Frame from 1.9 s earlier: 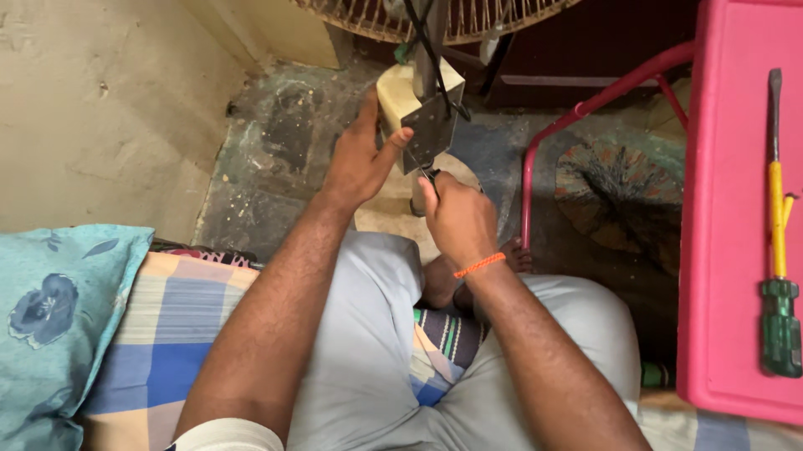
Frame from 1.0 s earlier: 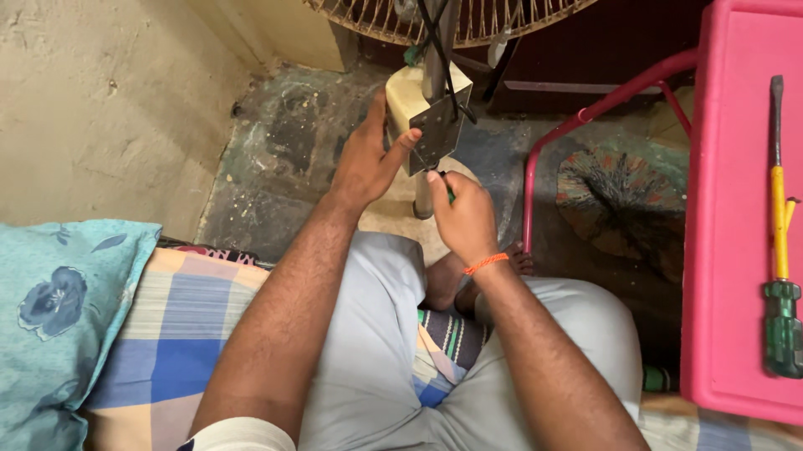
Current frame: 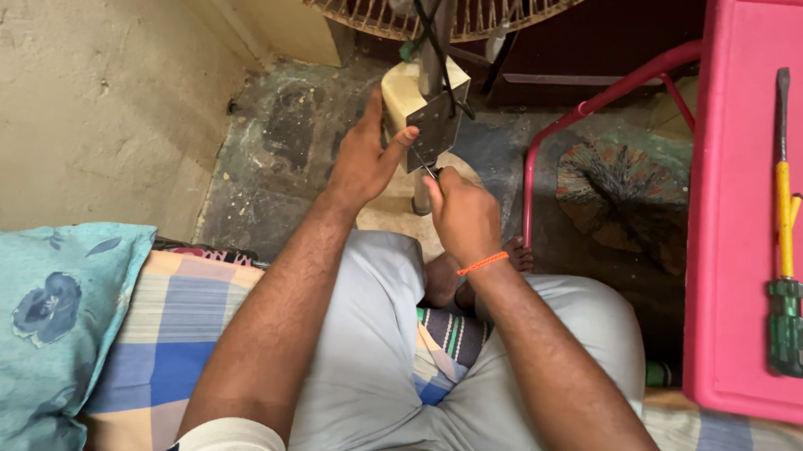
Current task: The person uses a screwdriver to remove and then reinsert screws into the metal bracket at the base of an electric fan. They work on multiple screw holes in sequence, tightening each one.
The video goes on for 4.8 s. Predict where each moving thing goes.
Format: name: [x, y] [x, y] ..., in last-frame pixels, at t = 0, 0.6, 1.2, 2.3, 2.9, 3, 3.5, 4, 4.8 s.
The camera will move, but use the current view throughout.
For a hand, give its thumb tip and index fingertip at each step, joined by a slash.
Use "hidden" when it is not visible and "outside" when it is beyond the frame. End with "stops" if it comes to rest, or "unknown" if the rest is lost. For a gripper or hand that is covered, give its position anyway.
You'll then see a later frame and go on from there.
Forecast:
right hand: [427, 180]/[445, 191] [433, 178]/[432, 190] [428, 186]/[435, 181] [442, 171]/[441, 173] [451, 177]/[439, 197] [447, 181]/[436, 197] [442, 175]/[436, 188] [438, 175]/[438, 185] [436, 183]/[437, 191]

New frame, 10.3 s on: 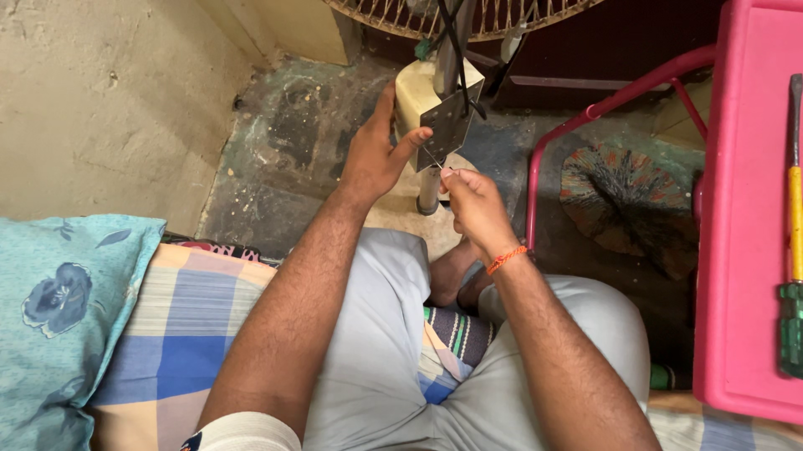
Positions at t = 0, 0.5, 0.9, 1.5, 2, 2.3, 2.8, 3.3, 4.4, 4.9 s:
left hand: [431, 130]/[393, 78] [431, 130]/[393, 76] [429, 131]/[393, 80] [430, 130]/[394, 77] [431, 131]/[393, 77] [432, 130]/[395, 75] [431, 130]/[392, 78] [431, 130]/[391, 80] [429, 154]/[400, 142] [437, 152]/[441, 172]
right hand: [447, 172]/[446, 194] [441, 171]/[445, 189] [439, 175]/[441, 188] [447, 170]/[448, 191] [443, 171]/[443, 190] [449, 173]/[448, 192] [447, 170]/[446, 191] [437, 176]/[444, 180] [439, 181]/[443, 176] [444, 183]/[454, 165]

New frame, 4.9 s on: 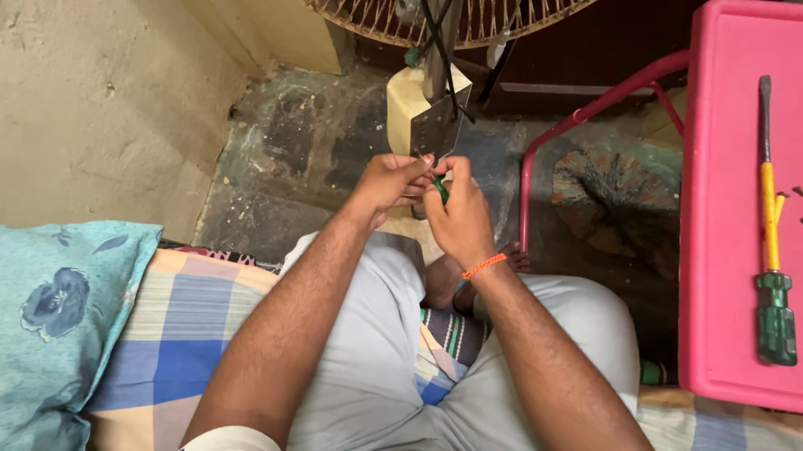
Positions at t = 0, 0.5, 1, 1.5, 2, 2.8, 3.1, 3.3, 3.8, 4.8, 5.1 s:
left hand: [428, 157]/[432, 177] [428, 160]/[432, 180] [429, 158]/[433, 179] [427, 157]/[430, 176] [415, 156]/[390, 169] [416, 128]/[384, 87] [421, 134]/[387, 84] [421, 131]/[394, 89] [420, 130]/[387, 96] stops
right hand: [435, 187]/[444, 169] [438, 194]/[441, 178] [439, 193]/[442, 177] [442, 191]/[436, 191] [445, 188]/[441, 214] [434, 187]/[443, 195] stops

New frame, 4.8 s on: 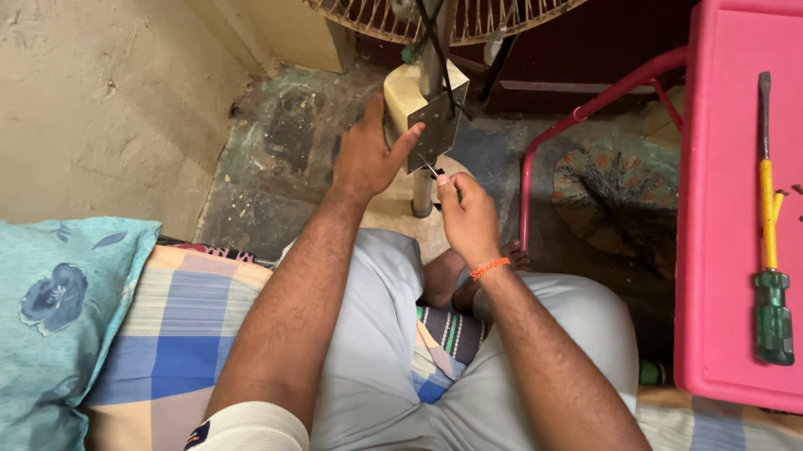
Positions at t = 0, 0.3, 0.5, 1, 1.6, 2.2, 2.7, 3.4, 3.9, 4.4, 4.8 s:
right hand: [442, 177]/[445, 194] [441, 176]/[445, 196] [442, 176]/[445, 197] [442, 176]/[446, 196] [435, 180]/[448, 182] [437, 185]/[444, 179] [439, 180]/[444, 180] [437, 181]/[446, 178] [434, 186]/[439, 178] [442, 181]/[438, 188] [433, 184]/[436, 179]

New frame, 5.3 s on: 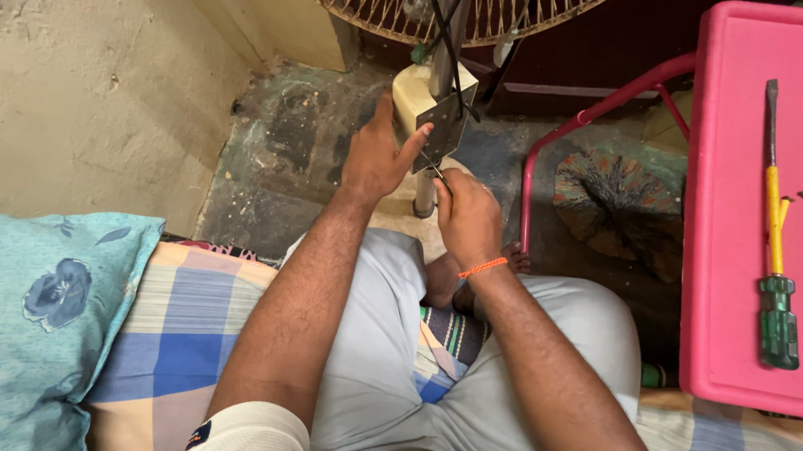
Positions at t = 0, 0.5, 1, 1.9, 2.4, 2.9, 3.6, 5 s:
left hand: [428, 129]/[387, 90] [427, 130]/[386, 91] [426, 130]/[390, 90] [428, 130]/[388, 91] [428, 130]/[390, 92] [428, 131]/[390, 92] [427, 130]/[389, 90] [413, 155]/[422, 154]

